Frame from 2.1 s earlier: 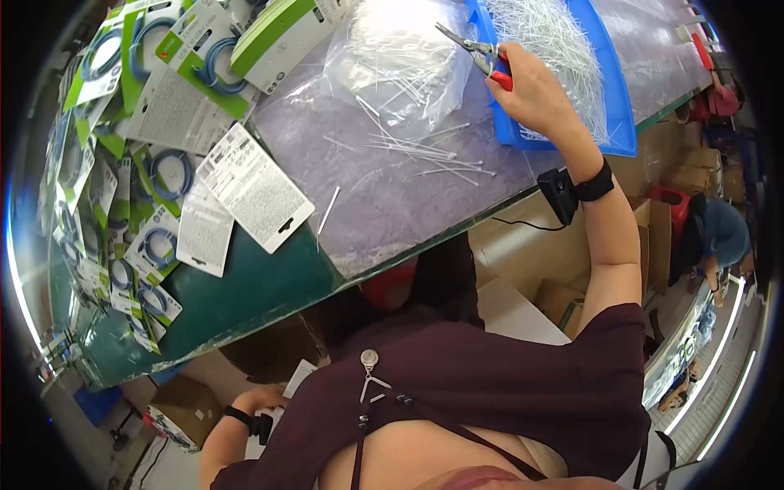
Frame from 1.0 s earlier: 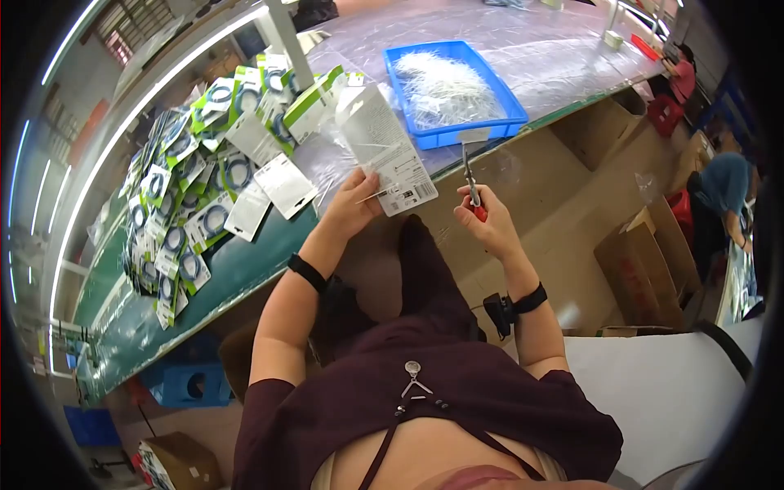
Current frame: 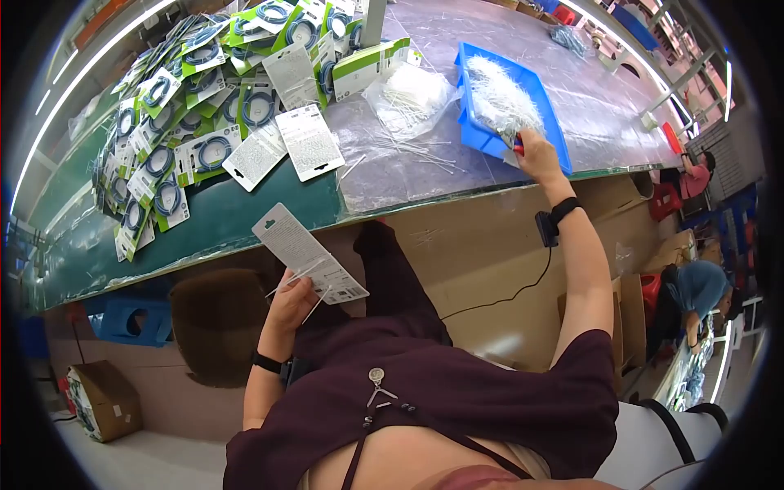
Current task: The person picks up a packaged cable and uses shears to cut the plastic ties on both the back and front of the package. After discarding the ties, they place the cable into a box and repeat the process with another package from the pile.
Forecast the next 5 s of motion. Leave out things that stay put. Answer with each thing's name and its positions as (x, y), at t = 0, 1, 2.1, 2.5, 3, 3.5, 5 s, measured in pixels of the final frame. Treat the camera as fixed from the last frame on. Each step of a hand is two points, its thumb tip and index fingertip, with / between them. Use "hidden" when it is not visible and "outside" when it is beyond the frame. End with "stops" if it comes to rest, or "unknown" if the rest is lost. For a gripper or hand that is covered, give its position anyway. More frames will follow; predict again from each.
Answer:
red-handled shears: (516, 140) (307, 101) (379, 165) (377, 166) (369, 171) (390, 192) (386, 175)
blue tray of tie clippings: (508, 107) (402, 112) stops
carded blue cable package: (310, 255) (272, 261) (313, 144) (322, 143) (328, 127) (321, 120) (336, 181)
left hand: (306, 280)/(309, 256) (274, 287)/(273, 264) (320, 176)/(312, 162) (334, 184)/(321, 160) (343, 170)/(325, 136) (357, 171)/(327, 125) (363, 213)/(349, 174)
right hand: (520, 148)/(522, 135) (300, 121)/(320, 105) (390, 181)/(400, 158) (381, 179)/(395, 166) (367, 189)/(374, 187) (387, 211)/(403, 187) (385, 197)/(400, 180)

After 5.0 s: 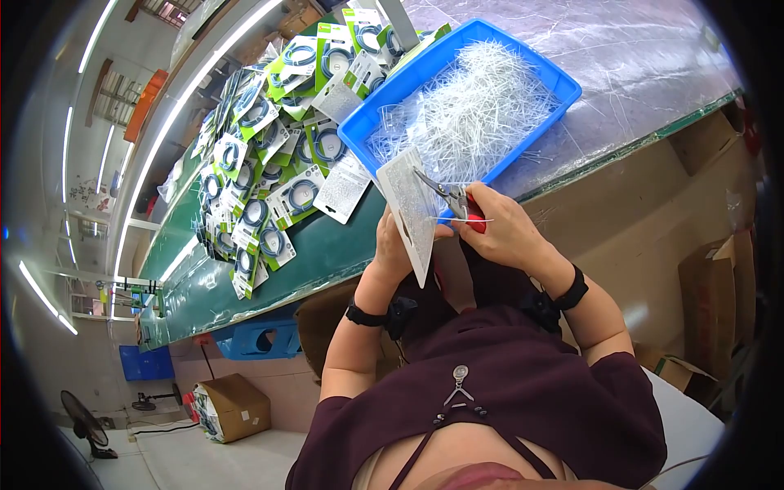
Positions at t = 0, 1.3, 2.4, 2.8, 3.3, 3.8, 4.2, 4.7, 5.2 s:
carded blue cable package: (412, 211) (378, 171) (375, 170) (382, 172) (399, 182) (401, 180) (378, 164) (352, 163) (357, 176)
left hand: (447, 234)/(422, 202) (428, 209)/(394, 173) (431, 208)/(398, 182) (435, 214)/(405, 184) (398, 188)/(406, 174) (398, 187)/(397, 177) (376, 179)/(373, 163) (374, 192)/(356, 168) (381, 212)/(364, 189)
right hand: (458, 223)/(470, 201) (460, 224)/(475, 208) (459, 233)/(469, 212) (458, 232)/(471, 215) (449, 237)/(458, 225) (459, 232)/(466, 223) (460, 218)/(474, 200) (467, 217)/(468, 191) (456, 221)/(464, 201)

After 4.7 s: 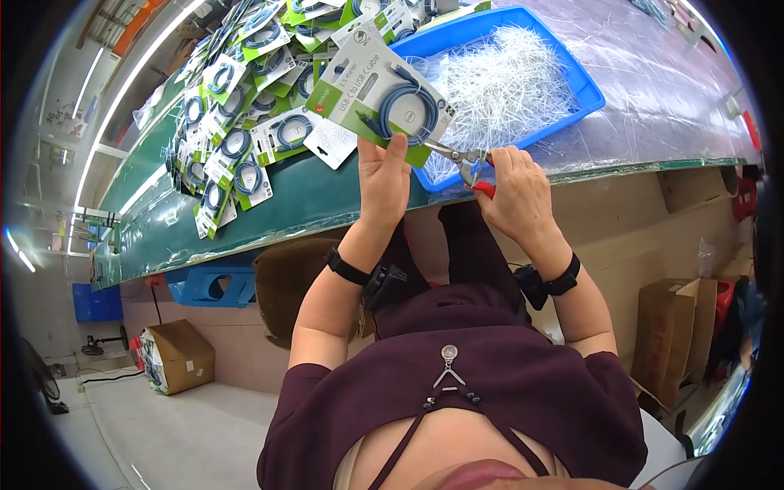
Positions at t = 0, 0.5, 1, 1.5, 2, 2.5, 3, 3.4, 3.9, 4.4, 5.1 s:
red-handled shears: (467, 163) (460, 167) (464, 126) (451, 121) (478, 93) (484, 129) (450, 175) (436, 152) (464, 141) (465, 139) (476, 118)
carded blue cable package: (382, 98) (383, 114) (379, 116) (352, 119) (261, 266) hidden hidden hidden hidden hidden hidden
carded blue cable package: hidden hidden hidden hidden (378, 123) (378, 123) (357, 157) (344, 141) (398, 118) (398, 115) (424, 109)
left hand: (400, 134)/(384, 105) (400, 158)/(386, 129) (400, 162)/(389, 127) (351, 146)/(350, 122) (263, 288)/(256, 274) (344, 169)/(348, 163) (327, 153)/(329, 157) (299, 163)/(305, 164) (354, 138)/(356, 139) (373, 144)/(371, 138) (416, 154)/(400, 130)
right hand: (483, 186)/(493, 159) (470, 188)/(484, 169) (427, 152)/(436, 141) (419, 148)/(426, 139) (459, 120)/(460, 109) (457, 151)/(459, 131) (430, 205)/(430, 180) (441, 175)/(449, 141) (479, 165)/(485, 128) (479, 155)/(486, 137) (470, 139)/(493, 128)

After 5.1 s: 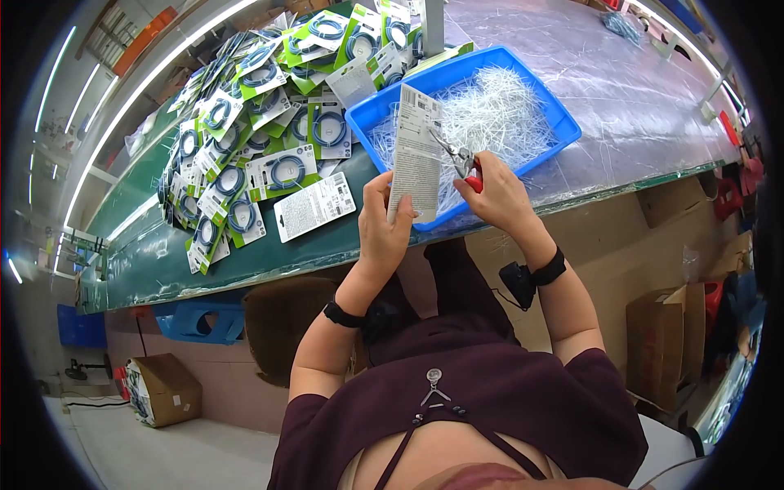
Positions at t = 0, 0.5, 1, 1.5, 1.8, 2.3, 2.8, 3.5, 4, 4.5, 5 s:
red-handled shears: (462, 160) (461, 159) (457, 180) (452, 178) (455, 179) (458, 181) (455, 232) (488, 175) (437, 180) (458, 185) (461, 158)
carded blue cable package: (416, 154) (424, 165) (421, 154) (423, 163) (425, 164) (452, 159) (439, 193) (399, 180) (399, 171) (416, 167) (431, 171)
left hand: (409, 196)/(394, 174) (417, 205)/(404, 182) (412, 195)/(400, 175) (416, 198)/(405, 178) (419, 200)/(405, 180) (417, 189)/(441, 163) (433, 202)/(434, 174) (394, 193)/(384, 166) (412, 199)/(396, 169) (424, 197)/(407, 165) (434, 210)/(419, 167)
right hand: (457, 181)/(478, 169) (458, 178)/(479, 169) (457, 196)/(474, 182) (460, 195)/(474, 179) (464, 195)/(476, 181) (443, 203)/(441, 196) (438, 251)/(432, 222) (475, 194)/(483, 179) (457, 200)/(465, 170) (468, 199)/(472, 178) (441, 167)/(446, 145)

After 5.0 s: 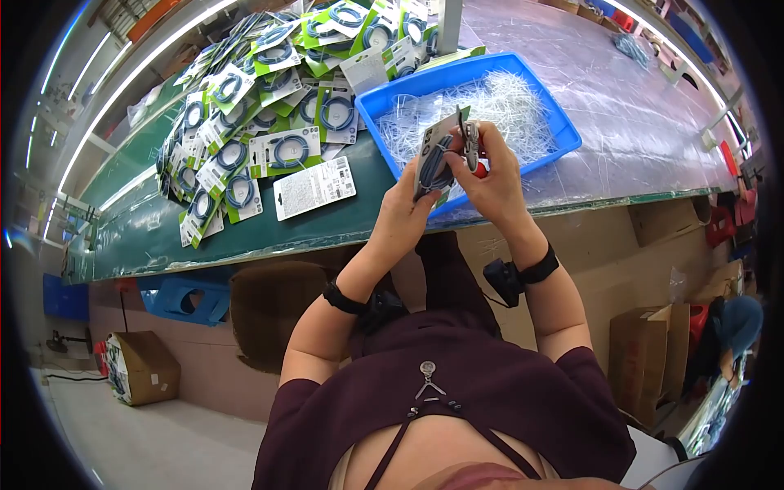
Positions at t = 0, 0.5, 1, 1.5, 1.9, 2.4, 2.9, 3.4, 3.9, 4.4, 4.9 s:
red-handled shears: (470, 147) (488, 104) (496, 156) (434, 159) (461, 138) (471, 142) (449, 143) (443, 148) (444, 148) (448, 153) (439, 166)
carded blue cable package: (440, 157) (283, 257) hidden hidden hidden hidden hidden hidden hidden hidden hidden
carded blue cable package: (315, 187) (315, 187) (315, 187) (314, 152) (365, 121) (407, 132) (406, 134) (405, 136) (402, 139) (410, 145) (412, 158)
left hand: (438, 196)/(428, 153) (286, 273)/(271, 255) (288, 202)/(269, 194) (288, 178)/(294, 162) (333, 163)/(334, 134) (386, 168)/(387, 138) unknown
right hand: (450, 153)/(458, 132) (468, 112)/(473, 102) (477, 161)/(479, 149) (433, 176)/(446, 156) (466, 158)/(483, 135) (479, 159)/(493, 149) (448, 162)/(461, 153) (444, 160)/(462, 152) (442, 163)/(461, 154) (449, 167)/(463, 162) (445, 179)/(455, 172)

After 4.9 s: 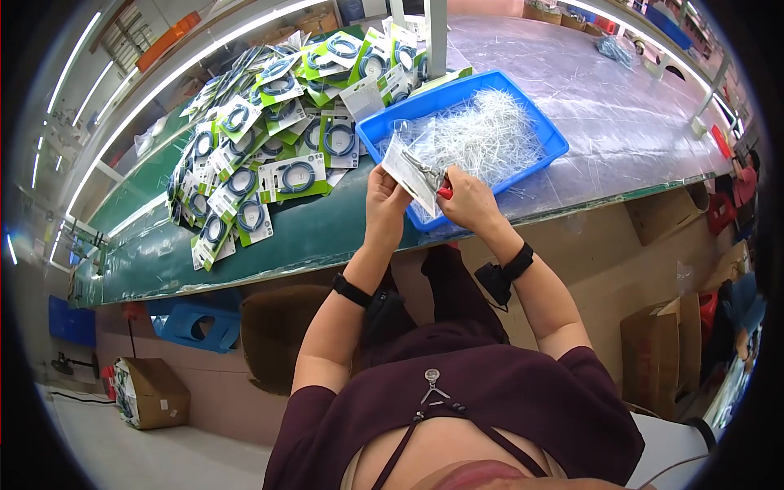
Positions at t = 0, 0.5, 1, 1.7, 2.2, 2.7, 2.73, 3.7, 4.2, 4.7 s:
red-handled shears: (435, 180) (435, 183) (438, 187) (441, 188) (459, 172) (462, 191) (462, 191) (462, 179) (469, 174) (456, 177)
carded blue cable package: (410, 174) (414, 176) (415, 176) (409, 163) (413, 166) (414, 166) (415, 167) (436, 167) (417, 169) (414, 161)
left hand: (408, 177)/(398, 161) (416, 188)/(405, 166) (417, 186)/(409, 167) (419, 184)/(411, 166) (417, 176)/(407, 158) (414, 174)/(404, 155) (415, 174)/(405, 154) (434, 190)/(428, 167) (413, 185)/(409, 163) (420, 185)/(414, 163)
right hand: (442, 191)/(450, 185) (438, 197)/(449, 189) (436, 205)/(442, 200) (439, 201)/(453, 196) (459, 193)/(467, 186) (463, 206)/(476, 194) (462, 207)/(475, 194) (451, 190)/(455, 182) (460, 191)/(474, 176) (454, 194)/(476, 178)

